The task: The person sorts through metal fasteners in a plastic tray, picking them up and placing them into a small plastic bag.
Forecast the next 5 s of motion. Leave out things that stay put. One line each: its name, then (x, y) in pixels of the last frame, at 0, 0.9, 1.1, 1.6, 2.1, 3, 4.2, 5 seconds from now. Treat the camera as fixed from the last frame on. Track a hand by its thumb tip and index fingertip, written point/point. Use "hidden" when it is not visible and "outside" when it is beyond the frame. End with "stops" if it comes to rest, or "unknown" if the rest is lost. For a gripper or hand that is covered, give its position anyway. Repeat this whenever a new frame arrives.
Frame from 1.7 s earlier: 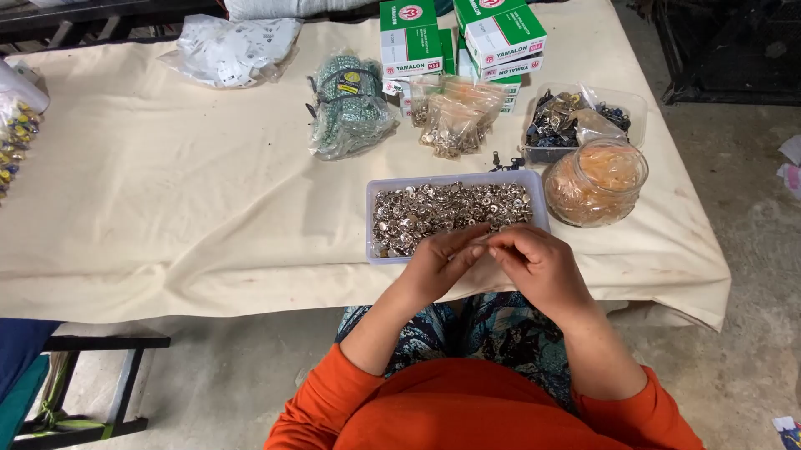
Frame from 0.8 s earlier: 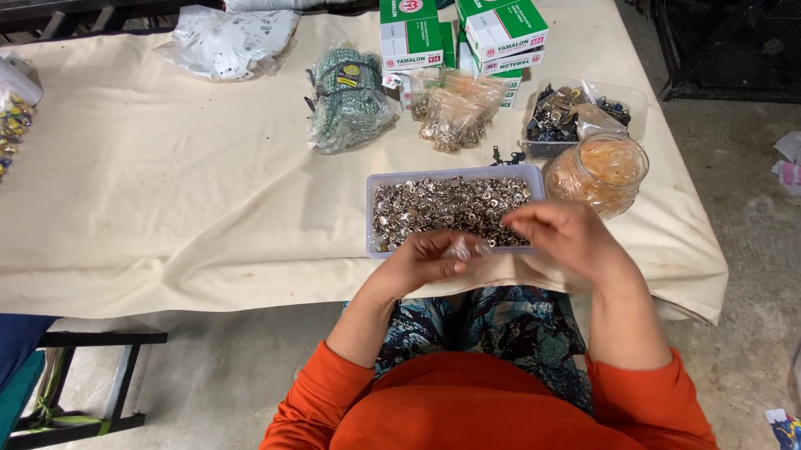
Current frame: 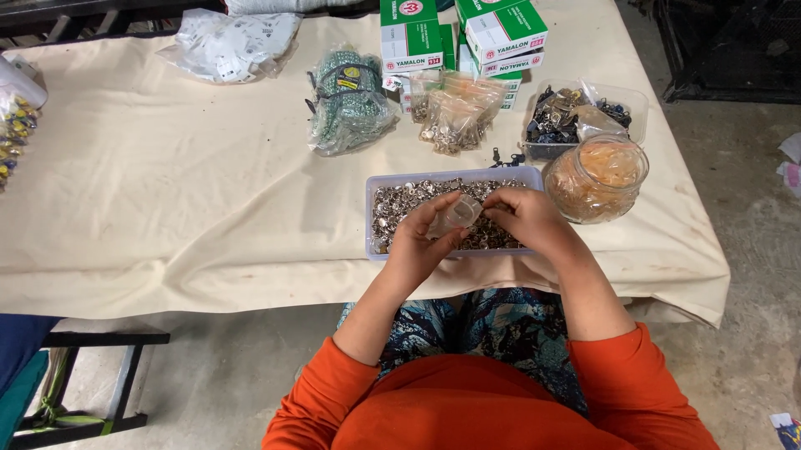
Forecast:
left hand: (472, 234)/(461, 196) (479, 232)/(469, 199) (478, 233)/(468, 203) (473, 235)/(468, 200) (481, 233)/(466, 217) (466, 226)/(456, 194) (474, 229)/(465, 197) (456, 222)/(446, 189)
right hand: (485, 214)/(479, 211) (484, 203)/(476, 194) (482, 208)/(475, 196) outside/(600, 271) (578, 241)/(526, 211) (481, 209)/(474, 205) (482, 194)/(473, 193) (471, 224)/(467, 220)

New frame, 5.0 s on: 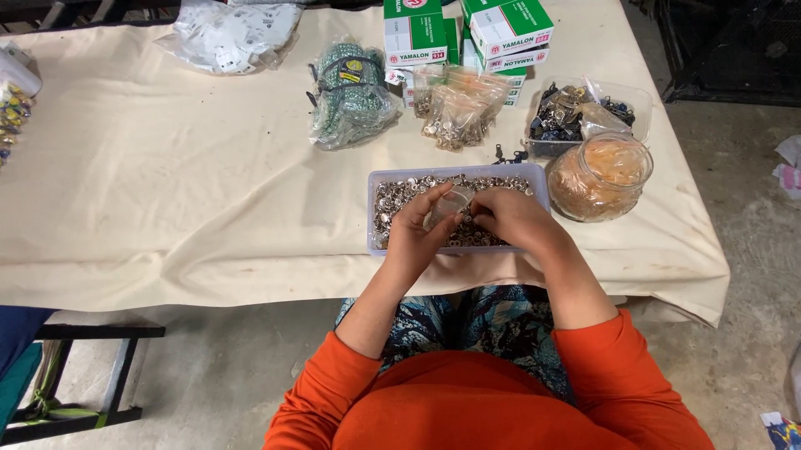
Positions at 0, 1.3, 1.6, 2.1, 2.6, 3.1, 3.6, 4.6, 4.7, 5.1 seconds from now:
small clear plastic zip bag: (446, 209) (460, 212) stops
left hand: (460, 218)/(451, 184) (478, 226)/(469, 198) (474, 223)/(463, 191) (473, 225)/(465, 194) (479, 227)/(470, 202) (479, 227)/(471, 200) stops
right hand: (475, 220)/(470, 216) (482, 198)/(475, 188) (498, 210)/(493, 193) (499, 206)/(487, 198) (509, 188)/(500, 181) (498, 195)/(485, 190) (492, 191)/(481, 191) (504, 191)/(498, 186) (504, 189)/(497, 185) (484, 194)/(481, 191)

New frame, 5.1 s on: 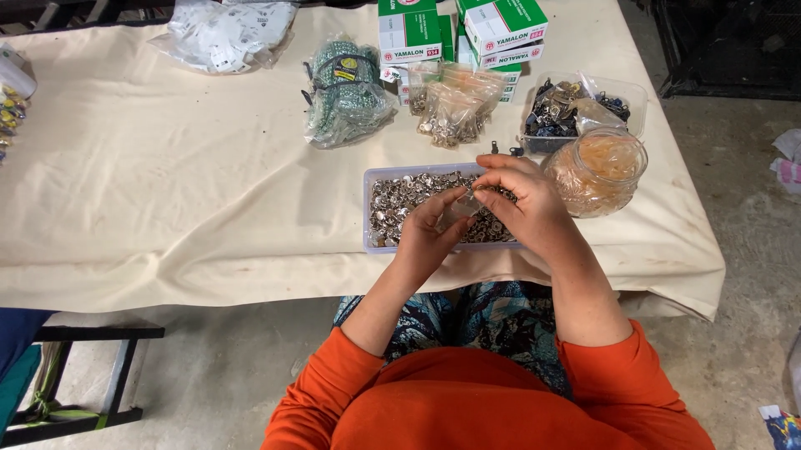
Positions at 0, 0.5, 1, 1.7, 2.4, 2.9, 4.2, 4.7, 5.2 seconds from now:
small clear plastic zip bag: (458, 209) (456, 207) (450, 207) (460, 208) (457, 211) (439, 200) (460, 211) (458, 212) (446, 207)
left hand: (474, 223)/(466, 193) (470, 220)/(461, 189) (467, 221)/(459, 193) (473, 223)/(464, 193) (476, 223)/(465, 204) (455, 210)/(443, 178) (475, 224)/(463, 211) (476, 224)/(467, 202) (461, 218)/(454, 186)
right hand: (479, 191)/(476, 188) (488, 185)/(481, 183) (476, 206)/(470, 199) (493, 184)/(485, 175) (475, 196)/(469, 190) (455, 218)/(454, 212) (485, 192)/(478, 188) (479, 196)/(471, 189) (472, 225)/(471, 212)

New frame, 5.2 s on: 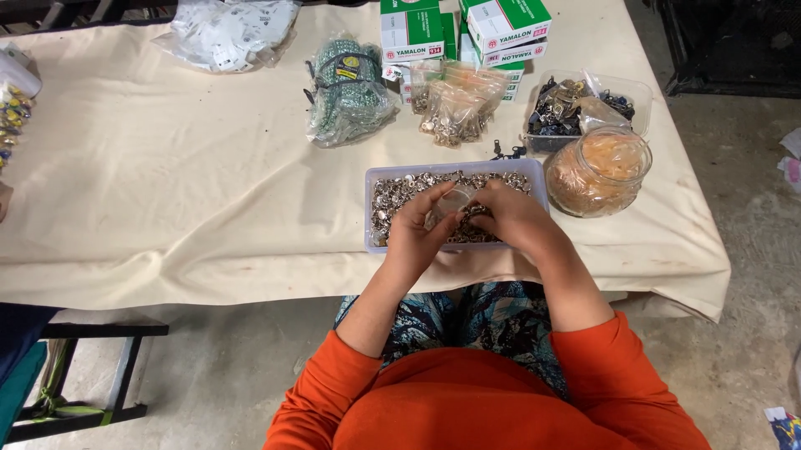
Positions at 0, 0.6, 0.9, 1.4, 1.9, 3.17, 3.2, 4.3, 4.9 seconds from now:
small clear plastic zip bag: (447, 206) (458, 205) (459, 208) (460, 209) (460, 207) (464, 209) (464, 209) (457, 202) (458, 204)
left hand: (462, 217)/(455, 185) (469, 219)/(460, 193) (473, 222)/(465, 199) (477, 222)/(464, 208) (473, 222)/(464, 200) (476, 224)/(468, 204) (476, 224)/(468, 204) (467, 217)/(461, 192) (471, 221)/(463, 201)
right hand: (474, 224)/(472, 211) (492, 185)/(486, 175) (485, 188)/(478, 182) (484, 185)/(476, 184) (490, 176)/(480, 172) (485, 184)/(480, 180) (483, 184)/(478, 181) (484, 222)/(482, 213) (494, 183)/(489, 179)

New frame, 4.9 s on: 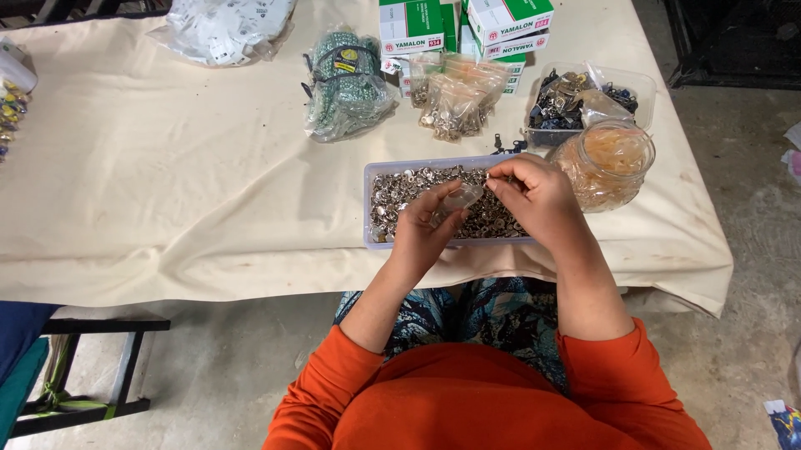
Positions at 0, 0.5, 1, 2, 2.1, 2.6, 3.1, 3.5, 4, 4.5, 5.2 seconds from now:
small clear plastic zip bag: (458, 200) (459, 203) (420, 190) (455, 198) (458, 199) stops
left hand: (470, 217)/(463, 196) (476, 217)/(468, 199) (434, 197)/(421, 165) (467, 212)/(459, 187) (467, 214)/(459, 199) (476, 219)/(462, 211) (476, 220)/(466, 199) (478, 219)/(468, 202) (467, 217)/(459, 187) stops
right hand: (494, 179)/(489, 174) (483, 187)/(475, 184) (428, 230)/(420, 207) (495, 174)/(487, 174) (491, 177)/(481, 176) (478, 180)/(471, 176) (474, 179)/(466, 175) (472, 187)/(464, 181) (470, 210)/(479, 207) (498, 172)/(488, 167) (474, 218)/(480, 206)

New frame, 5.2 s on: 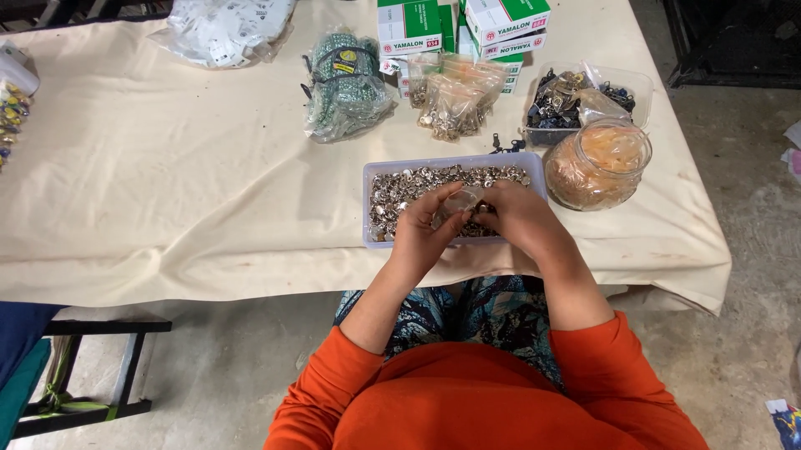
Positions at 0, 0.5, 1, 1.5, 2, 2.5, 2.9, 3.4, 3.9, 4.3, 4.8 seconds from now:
small clear plastic zip bag: (458, 202) (461, 203) (458, 202) (457, 203) (459, 205) (460, 203) (459, 202) (467, 213) (452, 192) (449, 189) (519, 138)
left hand: (468, 217)/(461, 188) (474, 220)/(465, 189) (469, 218)/(461, 187) (468, 217)/(462, 188) (472, 220)/(466, 192) (470, 220)/(462, 189) (463, 219)/(457, 186) (480, 239)/(471, 179) (472, 216)/(469, 206) (463, 213)/(464, 212) (470, 239)/(472, 202)
right hand: (473, 218)/(479, 206) (496, 184)/(491, 181) (489, 184)/(481, 176) (487, 202)/(483, 193) (474, 191)/(471, 175) (564, 152)/(530, 165) (542, 168)/(516, 171) (475, 203)/(486, 202) (466, 225)/(471, 214) (475, 215)/(478, 216) (542, 131)/(536, 138)

